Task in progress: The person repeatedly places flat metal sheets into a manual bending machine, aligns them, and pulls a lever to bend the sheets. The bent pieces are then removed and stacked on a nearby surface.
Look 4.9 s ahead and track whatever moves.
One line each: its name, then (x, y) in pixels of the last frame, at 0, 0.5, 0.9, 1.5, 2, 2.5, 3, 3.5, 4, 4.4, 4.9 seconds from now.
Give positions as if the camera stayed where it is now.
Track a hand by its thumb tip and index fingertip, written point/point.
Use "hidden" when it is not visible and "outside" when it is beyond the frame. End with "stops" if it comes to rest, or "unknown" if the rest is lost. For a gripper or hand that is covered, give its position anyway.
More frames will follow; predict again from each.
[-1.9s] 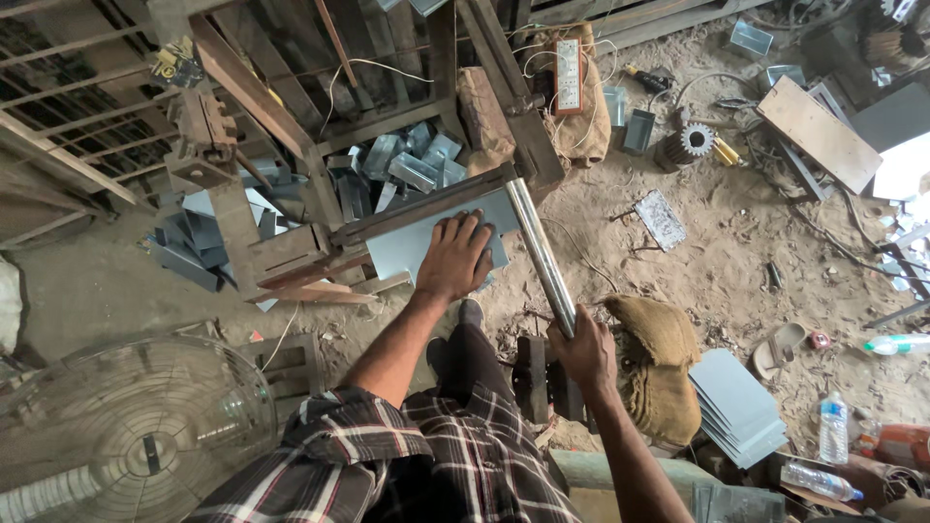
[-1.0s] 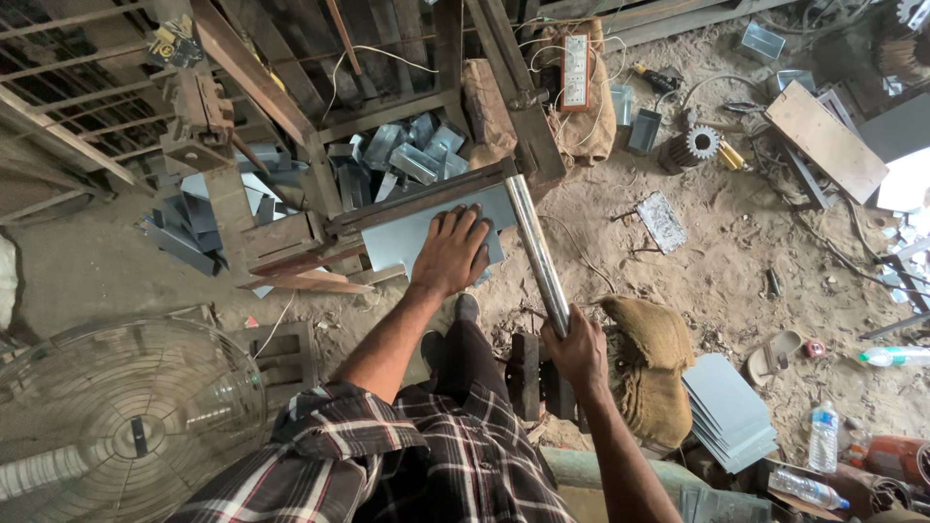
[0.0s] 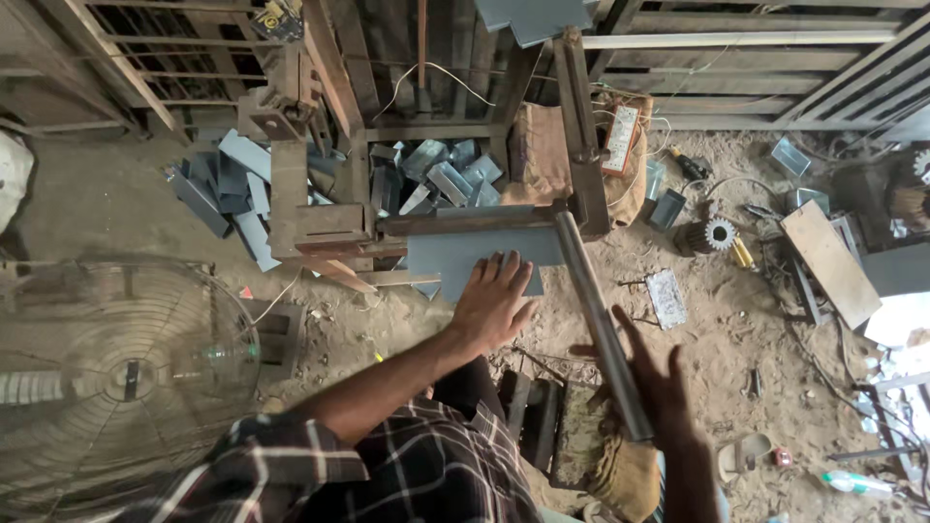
steel pipe lever of the bending machine: (599, 320) (648, 158) (615, 86) stops
notched grey metal sheet with folded flaps: (477, 259) (480, 214) (489, 217) (490, 217) (492, 219) (489, 218) (488, 222) (487, 219) (489, 249) (496, 264) (523, 254)
left hand: (532, 304)/(525, 262) (525, 238)/(517, 220) (525, 222)/(513, 199) (520, 215)/(515, 183) (517, 223)/(515, 195) (514, 226)/(511, 196) (514, 227)/(510, 199) (520, 224)/(508, 198) (500, 249)/(495, 237) (458, 274)/(486, 273) (479, 271)/(522, 272)
right hand: (673, 340)/(615, 309) (707, 197)/(650, 165) (552, 228)/(585, 196) (547, 220)/(568, 203) (545, 231)/(566, 221) (544, 226)/(542, 218) (542, 230)/(539, 236) (544, 227)/(544, 233) (540, 270)/(533, 272) (547, 314)/(537, 287) (639, 194)/(564, 222)

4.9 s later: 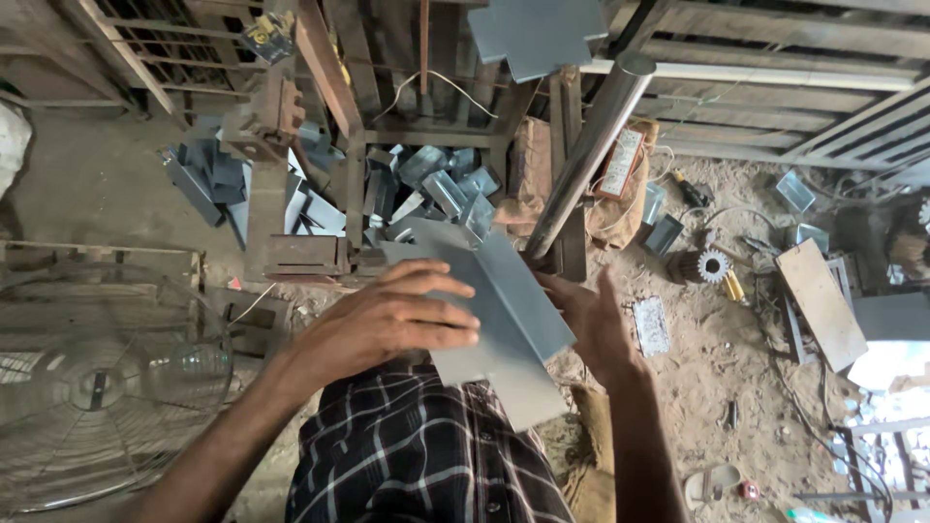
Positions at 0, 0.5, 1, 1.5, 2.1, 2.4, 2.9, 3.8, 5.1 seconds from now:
notched grey metal sheet with folded flaps: (482, 317) (483, 286) (459, 324) (465, 313) (461, 304) (458, 304) (460, 304) (470, 285) (464, 283)
left hand: (433, 336)/(473, 346) (368, 267)/(367, 219) (380, 307)/(390, 315) (404, 310)/(412, 299) (401, 292)/(408, 287) (399, 287)/(406, 283) (402, 293)/(409, 296) (413, 290)/(421, 290) (403, 280)/(411, 283)
right hand: (606, 266)/(534, 277) (519, 307)/(515, 282) (470, 356)/(470, 340) (474, 334)/(465, 321) (472, 328)/(462, 324) (489, 341)/(465, 326) (556, 362)/(530, 310) (537, 311)/(526, 294) (509, 319)/(512, 311)

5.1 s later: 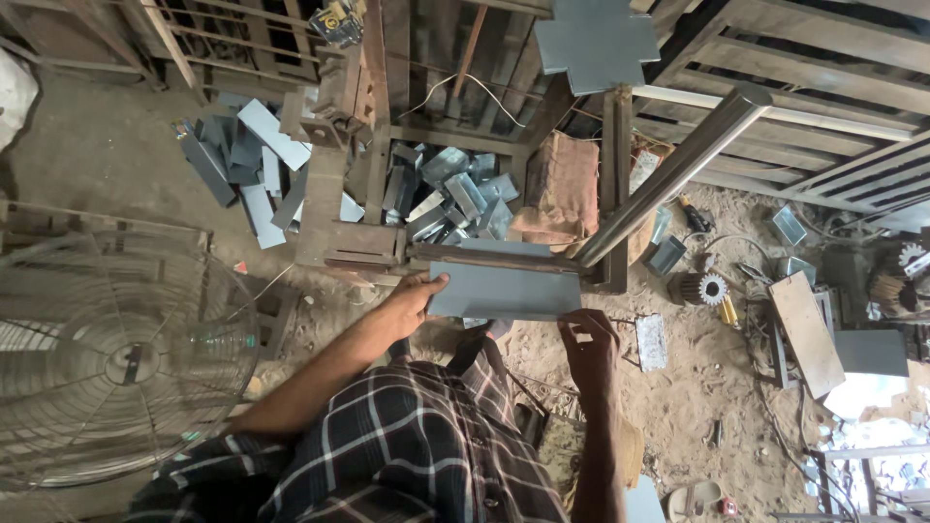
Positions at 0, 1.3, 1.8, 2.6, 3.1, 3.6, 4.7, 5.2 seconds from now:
steel pipe lever of the bending machine: (670, 174) (670, 174) (670, 174) (670, 174) (670, 174) (670, 174) (671, 204) (683, 266)
left hand: (444, 277)/(451, 281) (449, 275)/(451, 280) (448, 279)/(449, 277) (444, 273)/(451, 275) (444, 273)/(451, 273) (444, 274)/(452, 274) (446, 289)/(448, 298) (445, 289)/(442, 300)
right hand: (559, 323)/(563, 316) (610, 319)/(608, 321) (610, 331)/(611, 323) (583, 320)/(572, 310) (585, 317)/(579, 308) (587, 317)/(579, 309) (759, 110)/(759, 116) (797, 234)/(791, 236)

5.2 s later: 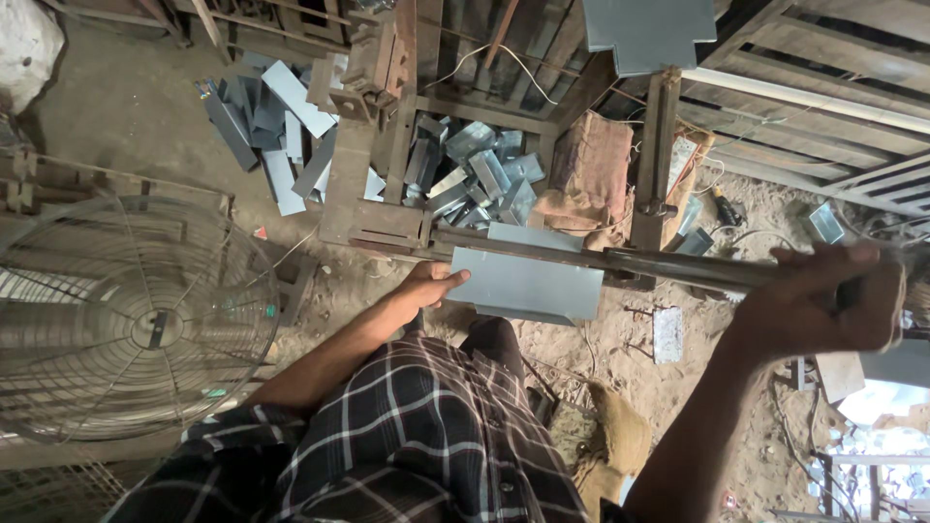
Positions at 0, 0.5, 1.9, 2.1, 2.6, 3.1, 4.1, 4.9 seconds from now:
steel pipe lever of the bending machine: (727, 275) (710, 331) (689, 315) (678, 308) (643, 348) (605, 356) (594, 346) (581, 342)
notched grey metal sheet with folded flaps: (526, 279) (524, 280) (524, 275) (525, 273) (530, 275) (535, 273) (546, 281) (546, 279)
left hand: (467, 274)/(463, 285) (464, 273)/(463, 278) (539, 250)/(534, 219) (539, 250)/(534, 217) (538, 252)/(534, 222) (537, 257)/(534, 235) (557, 285)/(554, 245) (551, 283)/(554, 246)
right hand: (868, 255)/(857, 255) (832, 386)/(778, 359) (681, 331)/(709, 298) (682, 356)/(694, 296) (647, 402)/(661, 368) (586, 422)/(626, 399) (575, 418)/(589, 403) (562, 406)/(569, 400)

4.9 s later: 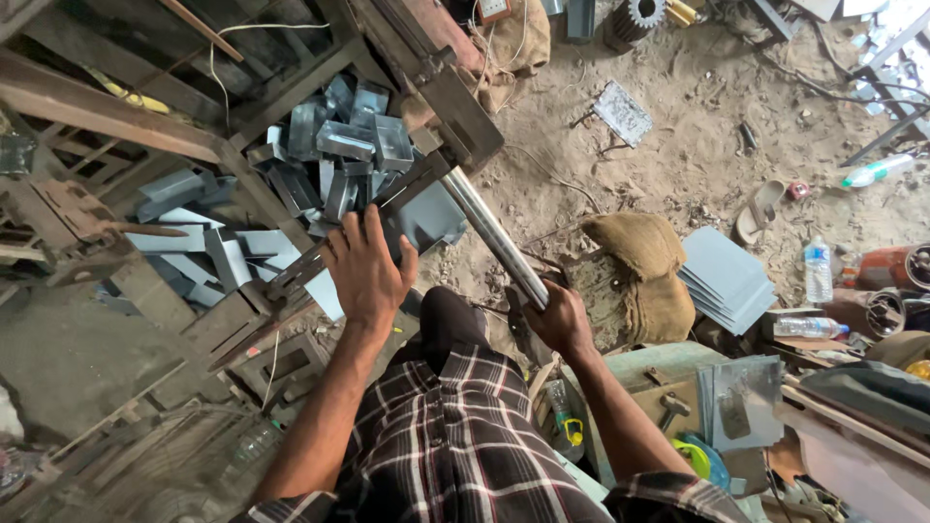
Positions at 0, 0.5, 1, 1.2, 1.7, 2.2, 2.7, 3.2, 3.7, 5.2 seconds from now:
steel pipe lever of the bending machine: (497, 240) (498, 239) (505, 244) (515, 261) (523, 223) (396, 37) stops
notched grey metal sheet with folded flaps: (392, 240) (390, 248) (381, 259) (381, 262) (378, 256) (354, 230) (357, 210) (390, 312) outside (53, 301)
left hand: (400, 238)/(368, 208) (400, 239)/(369, 209) (403, 238)/(366, 205) (415, 250)/(371, 214) (406, 255)/(368, 217) (398, 217)/(343, 188) (405, 224)/(353, 179) (413, 336)/(394, 283) outside (70, 300)/(73, 299)
right hand: (528, 305)/(533, 293) (529, 308)/(534, 295) (531, 314)/(540, 279) (548, 314)/(544, 269) (615, 223)/(508, 205) (473, 156)/(471, 113) (439, 176)/(447, 163) (481, 260)/(479, 233) (358, 246)/(348, 198) (356, 235)/(369, 211)

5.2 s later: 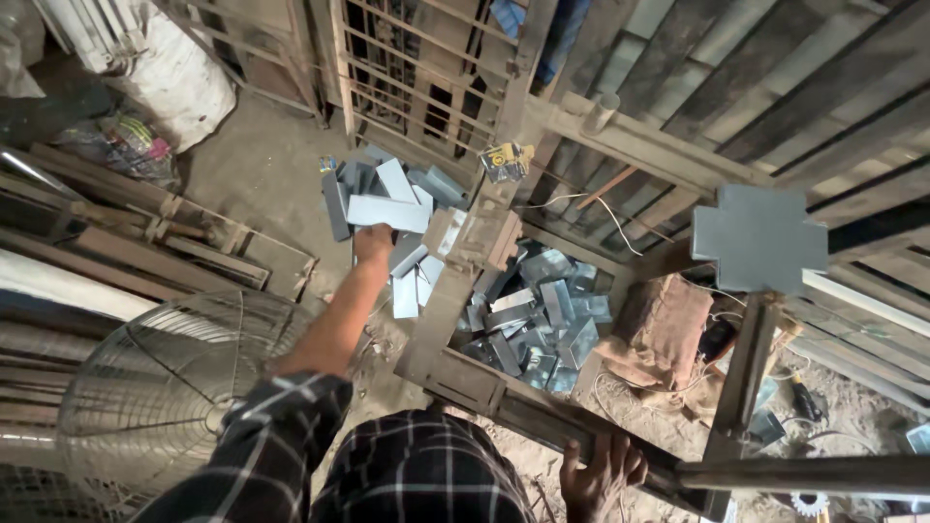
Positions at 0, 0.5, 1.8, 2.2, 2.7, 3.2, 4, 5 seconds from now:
notched grey metal sheet with folded flaps: (388, 214) (453, 197) hidden hidden hidden hidden hidden hidden
flat cross-shaped grey metal sheet: (760, 238) (760, 238) (754, 237) (753, 236) (720, 221) (701, 223) (557, 514) (567, 499)
left hand: (387, 218)/(385, 215) (582, 284)/(583, 281) (683, 258)/(699, 198) (686, 256)/(699, 194) (658, 228)/(663, 168) (630, 217)/(625, 217) (496, 486)/(503, 483) (506, 451)/(514, 444)
right hand: (575, 435)/(597, 433) (617, 393)/(615, 404) (608, 400)/(605, 409) (610, 400)/(608, 410) (614, 401)/(612, 410) (621, 399)/(620, 403) outside outside/(634, 509)

